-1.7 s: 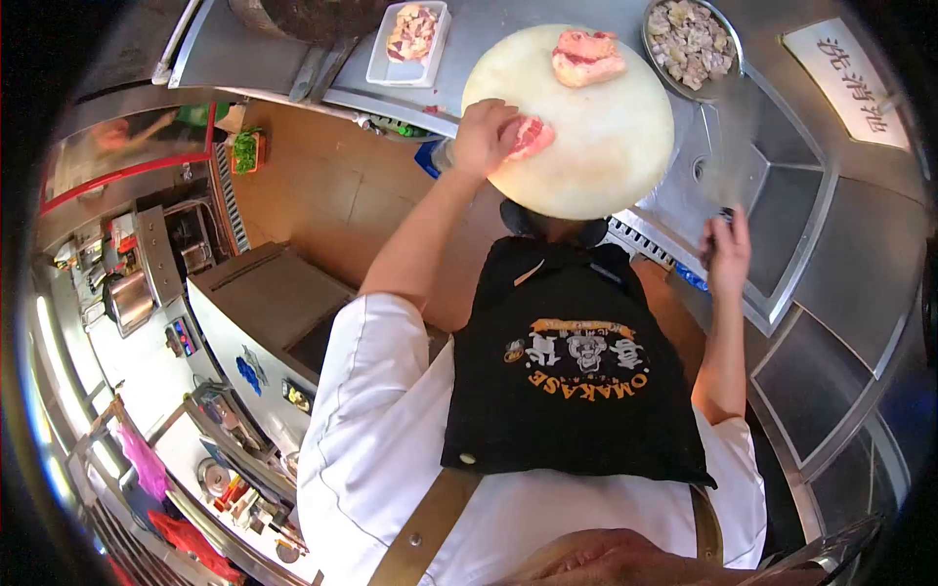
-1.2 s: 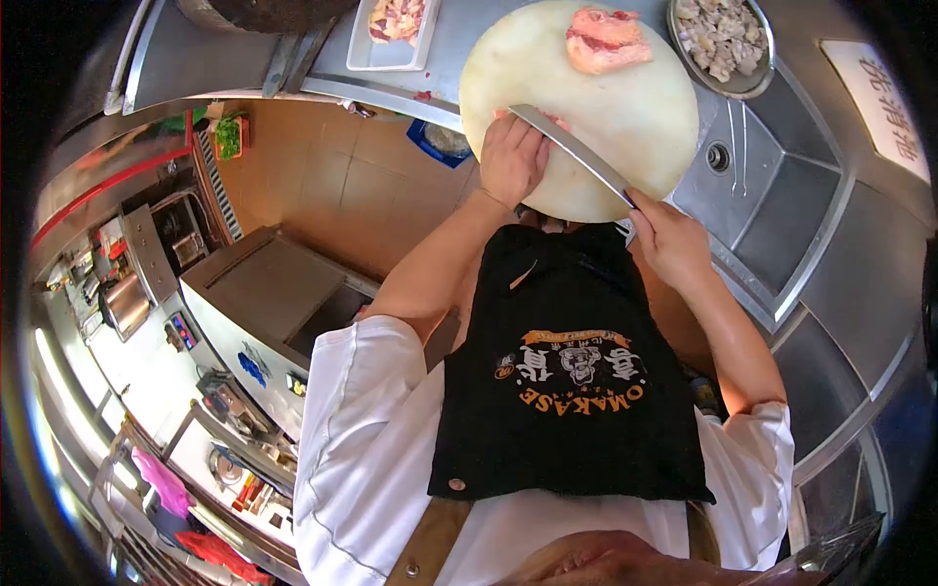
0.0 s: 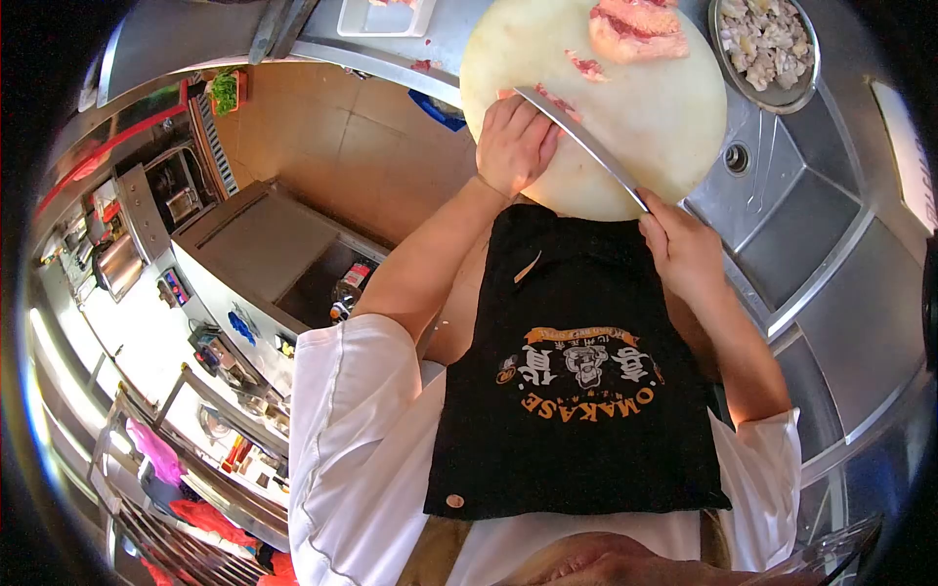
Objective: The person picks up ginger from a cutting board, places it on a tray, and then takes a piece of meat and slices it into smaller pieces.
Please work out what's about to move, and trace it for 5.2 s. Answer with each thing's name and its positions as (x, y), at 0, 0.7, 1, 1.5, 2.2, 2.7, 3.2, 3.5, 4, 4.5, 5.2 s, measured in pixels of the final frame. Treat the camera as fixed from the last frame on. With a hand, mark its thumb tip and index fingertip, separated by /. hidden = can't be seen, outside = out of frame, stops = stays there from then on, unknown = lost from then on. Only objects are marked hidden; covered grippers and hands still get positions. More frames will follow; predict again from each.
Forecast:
steel cleaver: (583, 141) (578, 134) (517, 61) (569, 126) (560, 120) (568, 135) (543, 52) (558, 128) (563, 136) (545, 64) (550, 110)
right hand: (645, 221)/(642, 193) (637, 211)/(634, 182) (558, 101)/(554, 82) (630, 203)/(627, 175) (621, 193)/(618, 168) (628, 211)/(625, 182) (586, 108)/(585, 87) (611, 199)/(611, 172) (621, 214)/(619, 185) (587, 126)/(589, 103) (600, 169)/(597, 137)

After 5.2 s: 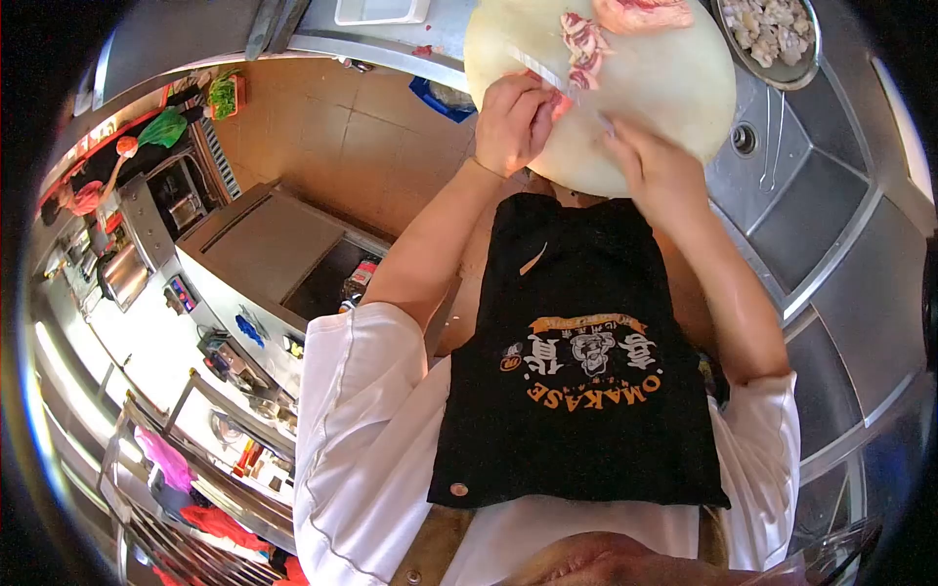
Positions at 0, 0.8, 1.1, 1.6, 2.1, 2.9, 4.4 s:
steel cleaver: (560, 85) (570, 120) (509, 49) (599, 93) (579, 81) (597, 122) (594, 132)
smaller piece of raw meat: (551, 100) (542, 89) (535, 85) (540, 102) (573, 115) (578, 116) (566, 108)
left hand: (551, 108)/(557, 97) (553, 107)/(548, 94) (548, 111)/(546, 98) (544, 112)/(532, 90) (561, 123)/(566, 111) (569, 123)/(576, 112) (572, 121)/(571, 108)
right hand: (614, 143)/(609, 111) (631, 200)/(628, 170) (551, 92)/(547, 78) (667, 149)/(660, 127) (640, 155)/(634, 133) (649, 192)/(643, 167) (657, 209)/(654, 183)

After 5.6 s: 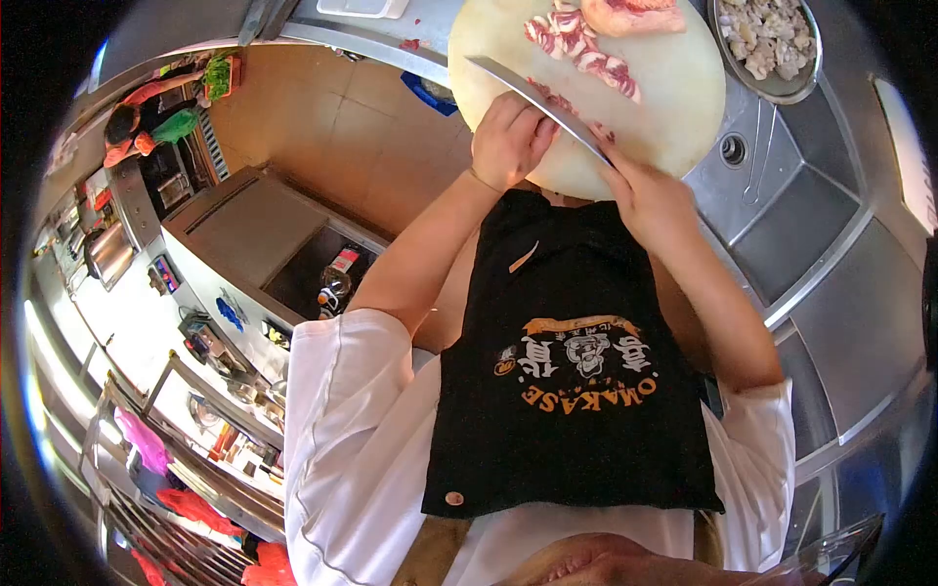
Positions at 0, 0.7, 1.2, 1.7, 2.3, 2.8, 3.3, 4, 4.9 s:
steel cleaver: (545, 104) (557, 117) (514, 71) (536, 100) (534, 38) (533, 97) (562, 97) (499, 56) (519, 81)
right hand: (606, 173)/(602, 144) (624, 193)/(618, 163) (557, 117)/(557, 100) (598, 170)/(595, 142) (572, 89)/(569, 68) (590, 167)/(587, 140) (612, 160)/(610, 134) (549, 107)/(545, 89) (576, 142)/(576, 120)

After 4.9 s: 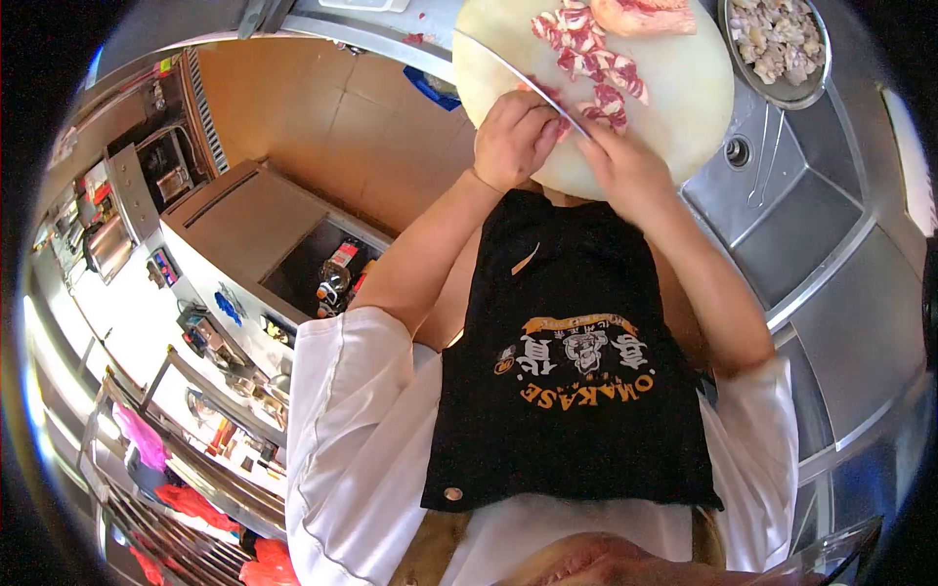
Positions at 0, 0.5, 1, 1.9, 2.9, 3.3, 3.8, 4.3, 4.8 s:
steel cleaver: (526, 79) (566, 124) (509, 59) (571, 103) (557, 33) (553, 112) (567, 31) (534, 91) (560, 122)
right hand: (583, 142)/(583, 120) (623, 204)/(621, 174) (563, 109)/(562, 89) (620, 185)/(617, 157) (583, 78)/(586, 64) (604, 199)/(606, 168) (583, 75)/(585, 57) (582, 164)/(585, 135) (613, 198)/(613, 175)

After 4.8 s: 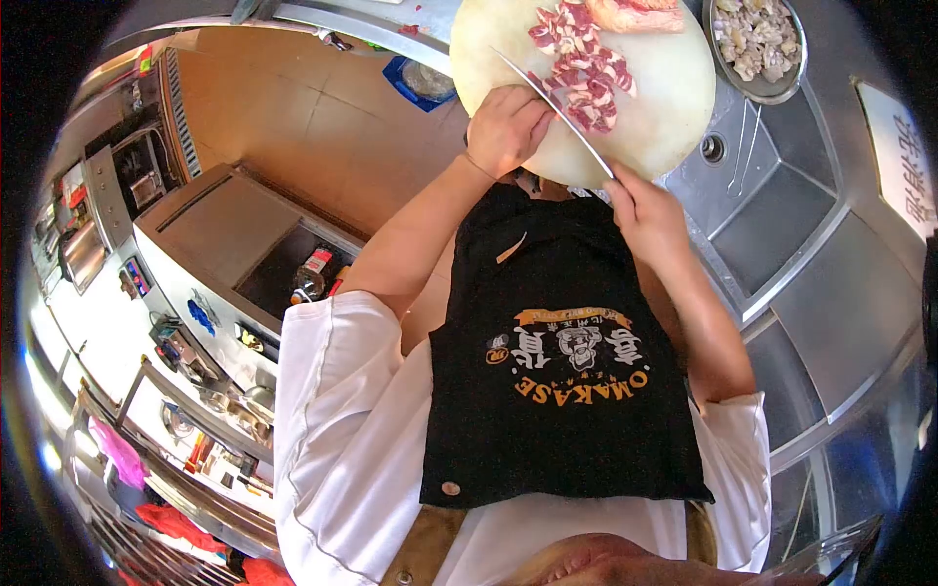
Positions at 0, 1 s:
steel cleaver: (557, 110) (526, 68)
right hand: (609, 182)/(607, 161) (575, 133)/(574, 111)

